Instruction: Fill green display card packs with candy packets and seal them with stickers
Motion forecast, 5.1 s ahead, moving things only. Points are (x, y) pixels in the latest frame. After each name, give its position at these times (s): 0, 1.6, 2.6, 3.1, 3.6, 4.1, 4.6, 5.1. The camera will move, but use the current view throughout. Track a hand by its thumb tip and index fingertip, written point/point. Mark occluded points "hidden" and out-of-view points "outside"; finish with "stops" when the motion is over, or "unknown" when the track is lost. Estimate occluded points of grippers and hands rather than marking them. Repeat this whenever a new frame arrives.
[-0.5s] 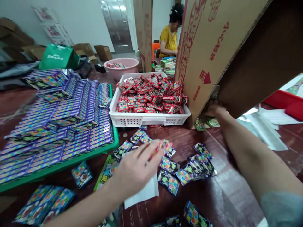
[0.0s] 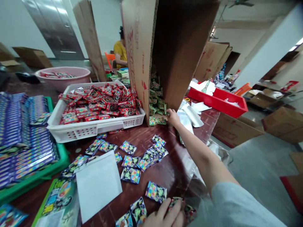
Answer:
green display card pack: (56, 207) (56, 207) outside outside outside outside outside outside
red candy packet: hidden (161, 210) hidden hidden hidden hidden outside (146, 226)
green candy packet: hidden (172, 175) (162, 196) (162, 200) (162, 205) (159, 200) stops
right hand: (164, 113)/(166, 110) (175, 179)/(172, 170) (167, 205)/(149, 192) outside outside outside outside outside

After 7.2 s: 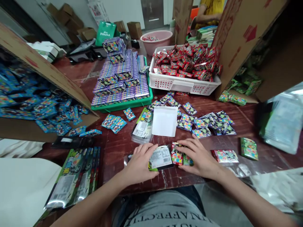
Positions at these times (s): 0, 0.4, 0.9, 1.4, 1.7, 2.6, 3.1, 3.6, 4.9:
green display card pack: (152, 159) (153, 162) (157, 157) (162, 165) (160, 169) (159, 160) (159, 156) (160, 156) (157, 146)
red candy packet: (177, 154) (173, 159) hidden hidden hidden hidden hidden hidden hidden
green candy packet: (188, 158) (182, 158) (173, 146) hidden hidden hidden hidden hidden hidden
left hand: (155, 172)/(159, 147) (156, 175)/(161, 149) (165, 170)/(158, 144) (156, 147)/(156, 140) (154, 142)/(154, 139) (157, 143)/(157, 142) (157, 140)/(157, 139) (156, 140)/(158, 138) (141, 152)/(136, 140)
right hand: (182, 165)/(177, 149) (185, 177)/(178, 147) (179, 164)/(175, 145) (172, 146)/(170, 138) (170, 145)/(167, 138) (162, 114)/(161, 115) (154, 104)/(157, 106) (159, 127)/(155, 122) (179, 144)/(194, 129)

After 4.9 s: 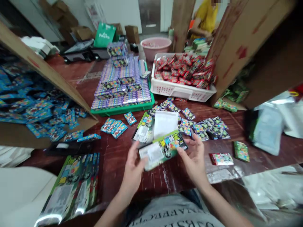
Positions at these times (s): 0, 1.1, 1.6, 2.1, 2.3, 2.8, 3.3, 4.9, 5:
green display card pack: (162, 150) (171, 175) (172, 177) (174, 177) (175, 177) (173, 180) (90, 171) (70, 178) (70, 178)
green display card pack: (144, 127) (144, 127) (144, 127) (144, 127) (144, 127) (144, 127) (144, 127) (136, 178) (136, 176)
left hand: (147, 156)/(141, 144) (165, 154)/(164, 154) (165, 153)/(166, 154) (170, 157)/(170, 156) (170, 159)/(170, 156) (170, 160)/(171, 158) (95, 184)/(58, 170) (146, 172)/(146, 152) (146, 171)/(146, 155)
right hand: (184, 148)/(197, 134) (178, 154)/(183, 133) (179, 153)/(183, 129) (184, 157)/(184, 136) (186, 154)/(183, 147) (176, 160)/(176, 154) (94, 146)/(95, 148) unknown

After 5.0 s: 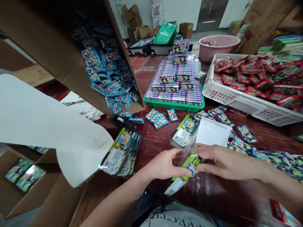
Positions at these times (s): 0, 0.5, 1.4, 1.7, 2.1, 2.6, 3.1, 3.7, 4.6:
green display card pack: (184, 173) (186, 149) (239, 161) (239, 161) (239, 161) (239, 161) (239, 161) (239, 161) (245, 172)
red candy packet: (283, 213) (283, 213) outside outside stops
blue candy packet: (172, 115) (172, 115) (223, 169) (231, 178) (229, 179) (229, 178) (224, 171) stops
purple candy packet: (265, 167) (265, 167) (265, 167) (265, 167) (265, 167) (273, 176) outside stops
left hand: (193, 173)/(191, 156) (180, 138)/(178, 144) (210, 156)/(227, 158) (226, 183)/(242, 165) (231, 189)/(238, 167) (227, 188)/(235, 165) (246, 204)/(257, 168) (272, 212)/(283, 179) (232, 181)/(234, 160)

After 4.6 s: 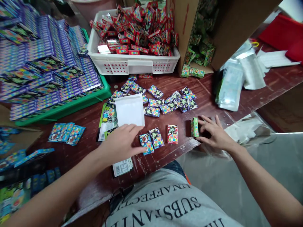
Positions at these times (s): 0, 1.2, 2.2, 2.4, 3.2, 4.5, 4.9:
green display card pack: (119, 154) (107, 170) (111, 171) (113, 168) (125, 159) (121, 155) (117, 155)
red candy packet: (172, 134) (172, 134) (172, 134) (166, 138) (147, 151) hidden hidden
green candy packet: (195, 127) (164, 141) (151, 148) (151, 148) hidden (128, 145) (115, 148)
blue candy packet: (146, 143) (146, 143) (140, 160) (139, 157) hidden hidden hidden
purple candy packet: (157, 138) (142, 153) (134, 152) (133, 156) (133, 156) hidden hidden
left hand: (147, 149)/(145, 129) (117, 178)/(121, 152) (128, 174)/(124, 151) (129, 173)/(126, 150) (138, 166)/(133, 144) (134, 158)/(123, 140) (129, 162)/(120, 140)
right hand: (198, 140)/(204, 134) (155, 158)/(145, 135) (144, 169)/(135, 156) (152, 167)/(141, 142) (161, 160)/(145, 137) (151, 146)/(140, 132) (147, 146)/(128, 133)

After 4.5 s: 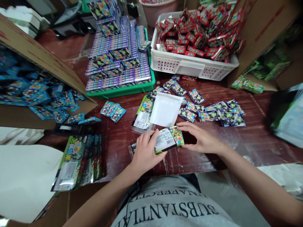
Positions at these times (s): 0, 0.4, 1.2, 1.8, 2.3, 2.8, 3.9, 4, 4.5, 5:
white sticker sheet: (166, 110) (166, 110) (166, 110) (166, 110) (166, 110) (149, 99) (159, 111) (158, 110) (157, 108) (154, 108)
left hand: (163, 150)/(159, 130) (159, 152)/(157, 129) (154, 134)/(153, 127) (153, 128)/(153, 129) (154, 131)/(154, 130) (165, 112)/(154, 93) (147, 92)/(147, 98) (147, 92)/(147, 97) (149, 92)/(147, 96) (153, 131)/(154, 129)
right hand: (185, 146)/(178, 128) (184, 144)/(170, 126) (169, 131)/(169, 121) (164, 129)/(164, 129) (167, 124)/(166, 130) (159, 105)/(156, 93) (171, 85)/(169, 92) (170, 86)/(169, 90) (162, 89)/(162, 75) (163, 124)/(162, 108)

